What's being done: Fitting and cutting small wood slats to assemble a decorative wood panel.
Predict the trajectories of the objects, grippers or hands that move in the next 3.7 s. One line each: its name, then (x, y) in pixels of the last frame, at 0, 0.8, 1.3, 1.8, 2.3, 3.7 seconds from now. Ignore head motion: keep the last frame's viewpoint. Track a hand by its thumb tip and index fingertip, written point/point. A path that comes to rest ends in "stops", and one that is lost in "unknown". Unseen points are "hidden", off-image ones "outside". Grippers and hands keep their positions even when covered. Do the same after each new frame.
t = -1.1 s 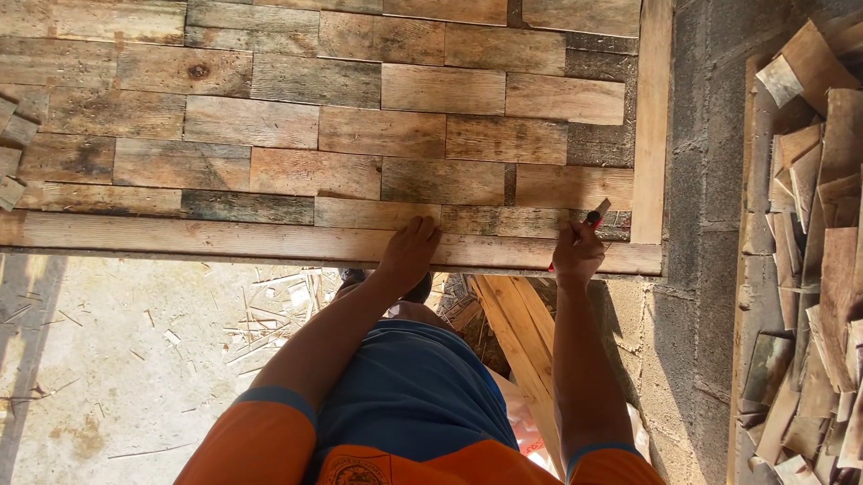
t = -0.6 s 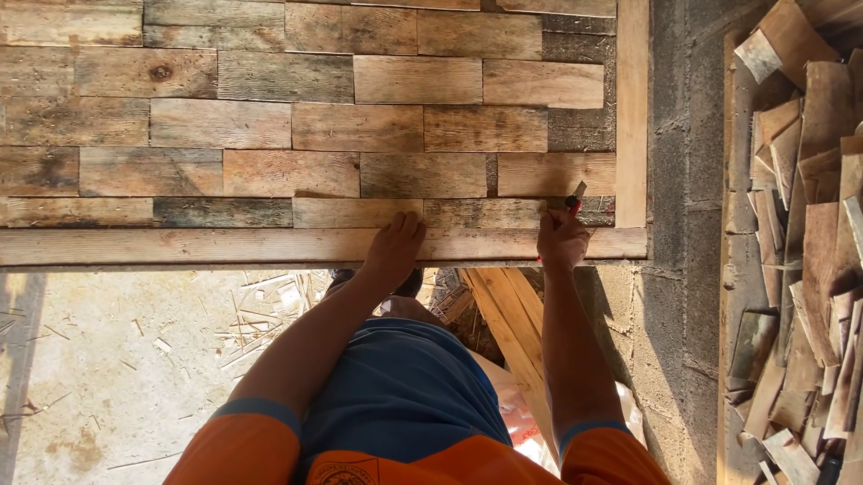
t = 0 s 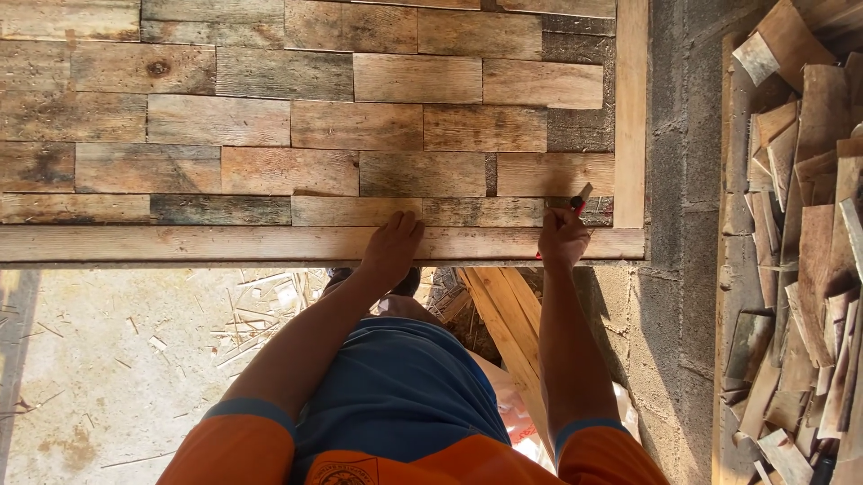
red and black utility knife: (577, 203) (523, 227) (485, 212) (416, 196) (415, 198) (398, 192)
left hand: (408, 250)/(420, 219) (362, 232)/(329, 199) (361, 233)/(337, 199) (359, 233)/(343, 199) (357, 233)/(340, 199) (223, 270)/(175, 255)
right hand: (546, 211)/(550, 211) (499, 243)/(501, 238) (471, 233)/(474, 217) (412, 221)/(411, 204) (411, 221)/(410, 200) (393, 222)/(381, 215)

